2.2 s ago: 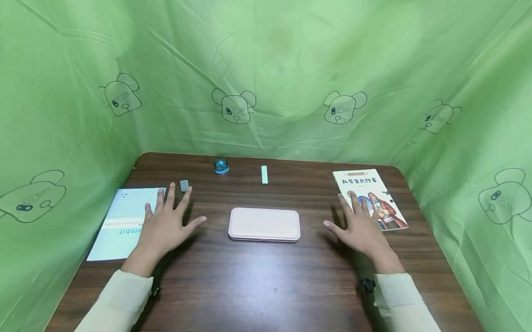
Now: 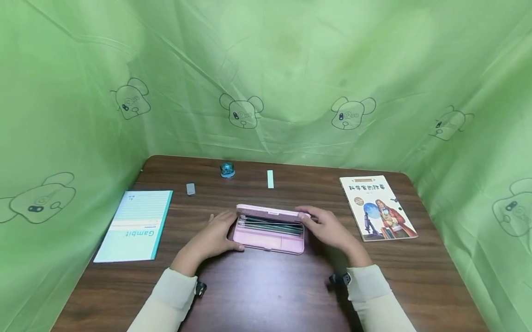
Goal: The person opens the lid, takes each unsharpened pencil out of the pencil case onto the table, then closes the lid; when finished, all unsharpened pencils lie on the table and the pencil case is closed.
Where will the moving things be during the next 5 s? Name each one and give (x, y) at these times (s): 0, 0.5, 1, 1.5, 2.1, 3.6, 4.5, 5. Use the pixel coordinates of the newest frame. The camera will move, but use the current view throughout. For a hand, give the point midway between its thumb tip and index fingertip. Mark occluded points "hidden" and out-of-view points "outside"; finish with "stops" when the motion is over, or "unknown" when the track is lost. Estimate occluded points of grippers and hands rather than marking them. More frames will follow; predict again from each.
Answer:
black pencil: hidden hidden hidden hidden (271, 223) (330, 221) stops
right hand: (296, 213) (305, 203) (304, 209) (297, 221) (294, 227) (349, 235) (329, 226) (285, 224)

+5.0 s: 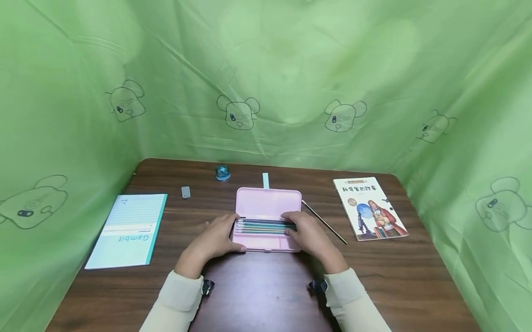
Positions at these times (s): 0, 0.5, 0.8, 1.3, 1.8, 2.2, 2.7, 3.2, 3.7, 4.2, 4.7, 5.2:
light blue pencil: hidden hidden hidden (266, 225) (266, 226) (316, 201) (328, 217) stops
right hand: (283, 225) (282, 228) (282, 229) (280, 229) (282, 227) (329, 211) (340, 222) (339, 225) (333, 220) (293, 221) (284, 229) (284, 229)

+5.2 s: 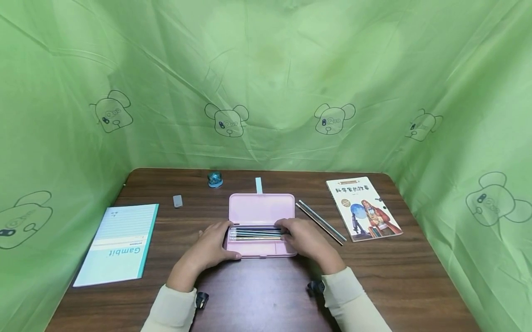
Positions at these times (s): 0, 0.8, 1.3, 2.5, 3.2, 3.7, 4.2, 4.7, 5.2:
teal pencil: (260, 233) (261, 233) (282, 220) (321, 216) stops
right hand: (278, 233) (278, 234) (300, 229) (334, 227) (328, 224) (279, 236) (275, 239) (276, 242) (279, 242)

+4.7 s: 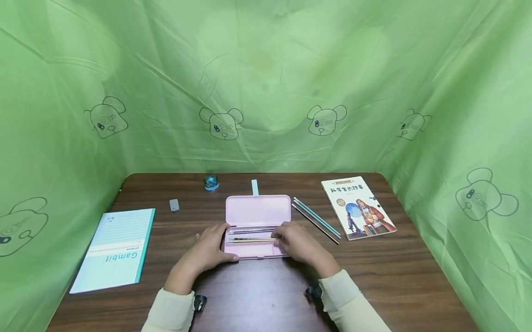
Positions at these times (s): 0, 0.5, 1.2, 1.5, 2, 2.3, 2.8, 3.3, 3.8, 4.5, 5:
yellow pencil: (258, 240) (258, 239) (313, 211) (312, 218) (313, 223) stops
purple pencil: hidden hidden hidden hidden hidden hidden hidden hidden (254, 240) (254, 243) (261, 231)
right hand: (272, 243) (276, 242) (326, 223) (327, 230) (321, 232) (320, 233) (317, 233) (282, 237) (270, 242) (270, 246) (279, 237)

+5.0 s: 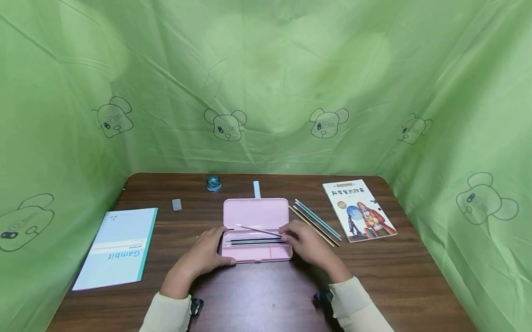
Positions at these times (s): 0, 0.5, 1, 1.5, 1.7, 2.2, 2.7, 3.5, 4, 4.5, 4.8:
purple pencil: (263, 231) (315, 211) (314, 221) stops
dark blue pencil: hidden (258, 240) (258, 240) (258, 240) (258, 240) (258, 240) (258, 240) (256, 240) (264, 225) (310, 206) (310, 216)
right hand: (280, 238) (326, 222) (323, 226) (322, 226) (322, 226) (302, 227) (271, 241) (270, 244) (281, 233) (320, 220) (319, 226)

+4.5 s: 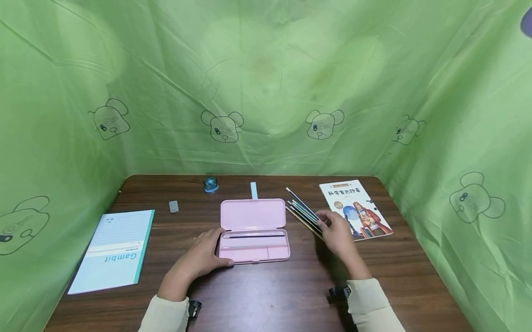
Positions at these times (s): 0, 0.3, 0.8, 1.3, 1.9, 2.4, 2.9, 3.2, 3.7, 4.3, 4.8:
dark blue pencil: (307, 207) (307, 217) (306, 224) (305, 225) stops
pale mint pencil: (254, 246) (254, 246) (254, 246) (254, 246) (254, 246) (254, 246) (253, 247) (253, 247) (260, 233) (307, 201) (307, 206)
right hand: (317, 220) (316, 227) (312, 233) (312, 232) (304, 230) (270, 241) (265, 248) (267, 249) (278, 239) (318, 209) (315, 212)

